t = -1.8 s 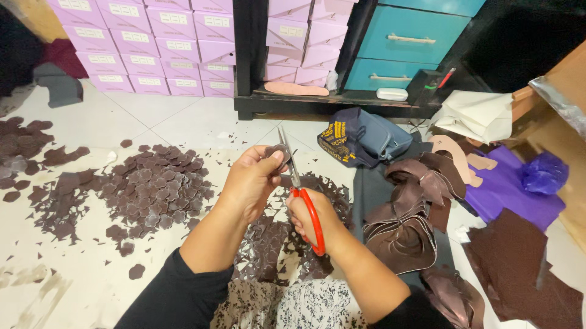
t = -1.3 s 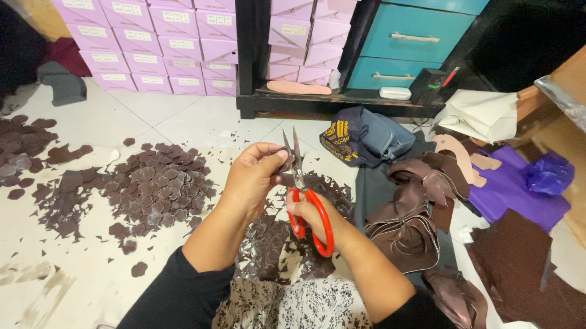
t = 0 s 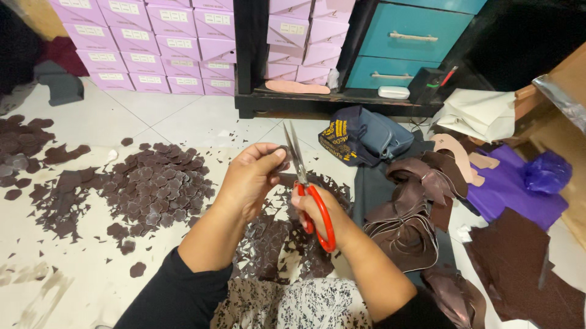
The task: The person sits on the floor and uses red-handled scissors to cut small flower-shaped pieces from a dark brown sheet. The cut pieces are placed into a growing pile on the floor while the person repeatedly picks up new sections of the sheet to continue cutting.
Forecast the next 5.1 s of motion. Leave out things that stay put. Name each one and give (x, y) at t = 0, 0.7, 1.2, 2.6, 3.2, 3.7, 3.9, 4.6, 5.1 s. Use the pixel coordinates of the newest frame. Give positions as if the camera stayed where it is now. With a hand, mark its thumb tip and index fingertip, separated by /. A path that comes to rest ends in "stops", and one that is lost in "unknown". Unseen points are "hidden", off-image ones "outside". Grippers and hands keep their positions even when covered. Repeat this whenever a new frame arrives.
red-handled scissors: (303, 184) (308, 181) (306, 185) (307, 191) (307, 187) (314, 187) (312, 212) (373, 205) (376, 225)
small brown flower cutout: (283, 157) (284, 154) (285, 157) (310, 188) (319, 171) (326, 159) (327, 183) (288, 165) hidden
left hand: (281, 152)/(280, 149) (281, 149)/(283, 148) (284, 152)/(284, 147) (305, 175)/(310, 174) (313, 167)/(311, 165) (323, 154)/(326, 151) (326, 172)/(329, 166) (284, 161)/(287, 160) (207, 204)/(209, 204)
right hand: (297, 198)/(297, 204) (303, 200)/(297, 208) (299, 198)/(301, 208) (298, 209)/(297, 216) (317, 205)/(322, 206) (331, 199)/(313, 203) (304, 218)/(303, 215) (387, 198)/(360, 228) (380, 228)/(371, 260)

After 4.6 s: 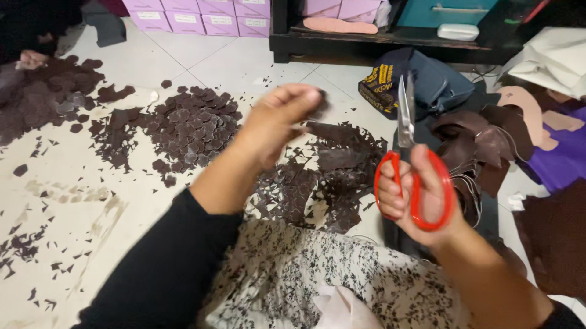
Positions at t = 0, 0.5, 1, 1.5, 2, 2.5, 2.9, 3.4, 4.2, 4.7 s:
red-handled scissors: (407, 151) (408, 174) (401, 189) (400, 205) (399, 210) (395, 208) (403, 211) (399, 209) (401, 209) (375, 192)
left hand: (313, 97)/(317, 97) (239, 145)/(240, 146) (204, 125)/(196, 125) (293, 196)/(288, 197) (300, 210)/(293, 209) (285, 197)/(273, 188) (277, 187)/(280, 169) (254, 187)/(253, 178) (293, 215)/(292, 198) (291, 204)/(285, 203)
right hand: (424, 144)/(389, 174) (411, 177)/(397, 208) (388, 203)/(402, 230) (385, 219)/(401, 238) (385, 221)/(395, 234) (375, 220)/(387, 237) (388, 221)/(395, 232) (383, 222)/(394, 239) (384, 225)/(398, 236) (358, 204)/(370, 224)

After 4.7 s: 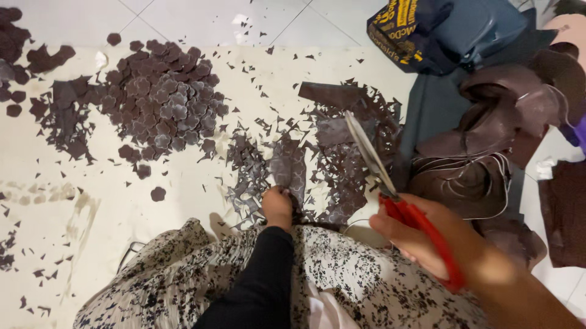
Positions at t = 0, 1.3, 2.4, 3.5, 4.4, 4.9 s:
red-handled scissors: (392, 196) (407, 170) (387, 134) (359, 131) (346, 129) (345, 126)
brown strip with flower outlines: (287, 172) (282, 174) (294, 59) (314, 130) stops
left hand: (289, 183)/(282, 182) (282, 181)/(272, 179) (294, 35)/(295, 42) (324, 65)/(322, 73) (314, 67)/(312, 78) (315, 66)/(312, 77)
right hand: (371, 216)/(385, 232) (431, 172)/(399, 219) (365, 142)/(359, 154) (343, 145)/(337, 149) (337, 134)/(335, 154) (338, 128)/(336, 156)

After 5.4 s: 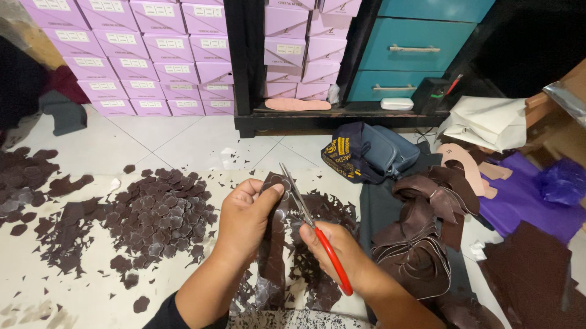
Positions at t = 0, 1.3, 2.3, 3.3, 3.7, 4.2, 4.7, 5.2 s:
brown strip with flower outlines: (274, 228) (295, 212) (238, 198) stops
left hand: (277, 187)/(275, 193) (285, 192)/(301, 210) (277, 182)/(275, 180) (278, 186)/(274, 183) (282, 189)/(281, 186) (279, 189)/(279, 187) stops
right hand: (304, 226)/(317, 250) (302, 224)/(319, 230) (304, 225)/(304, 253) (301, 223)/(307, 249) (303, 228)/(305, 245) (303, 228)/(304, 243) (302, 226)/(308, 247) (295, 230)/(299, 243)

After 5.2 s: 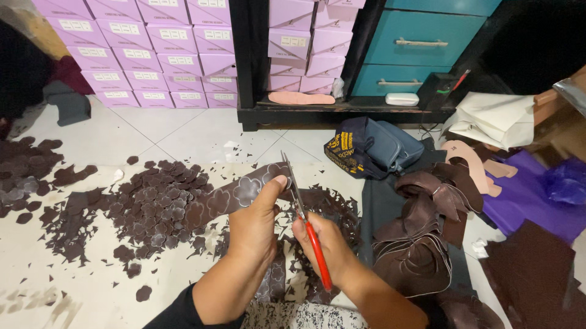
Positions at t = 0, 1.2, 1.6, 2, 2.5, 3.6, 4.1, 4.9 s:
brown strip with flower outlines: (238, 193) (238, 202) (237, 200) (233, 198) (235, 187) (237, 184) (240, 166) (240, 164)
left hand: (279, 181)/(276, 181) (276, 182)/(282, 197) (275, 182)/(282, 188) (271, 183)/(273, 186) (275, 181)/(271, 180) (277, 180)/(277, 179) (275, 175)/(271, 168) (276, 176)/(272, 167)
right hand: (296, 223)/(299, 236) (287, 220)/(280, 235) (289, 217)/(288, 238) (290, 221)/(294, 243) (296, 225)/(294, 241) (295, 220)/(294, 238) (292, 220)/(297, 239) (298, 219)/(300, 239)

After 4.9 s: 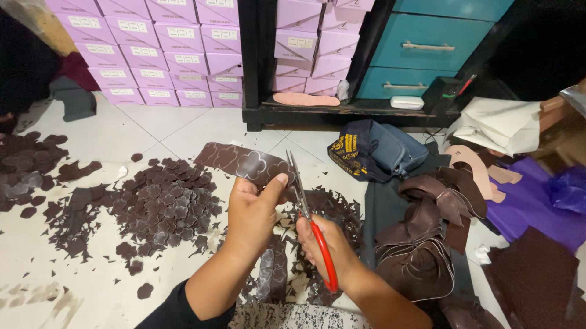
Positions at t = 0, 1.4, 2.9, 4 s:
brown strip with flower outlines: (246, 164) (266, 164) (274, 164) (263, 171)
left hand: (282, 177)/(278, 168) (285, 188)/(285, 174) (284, 182)/(284, 163) (293, 184)/(278, 157)

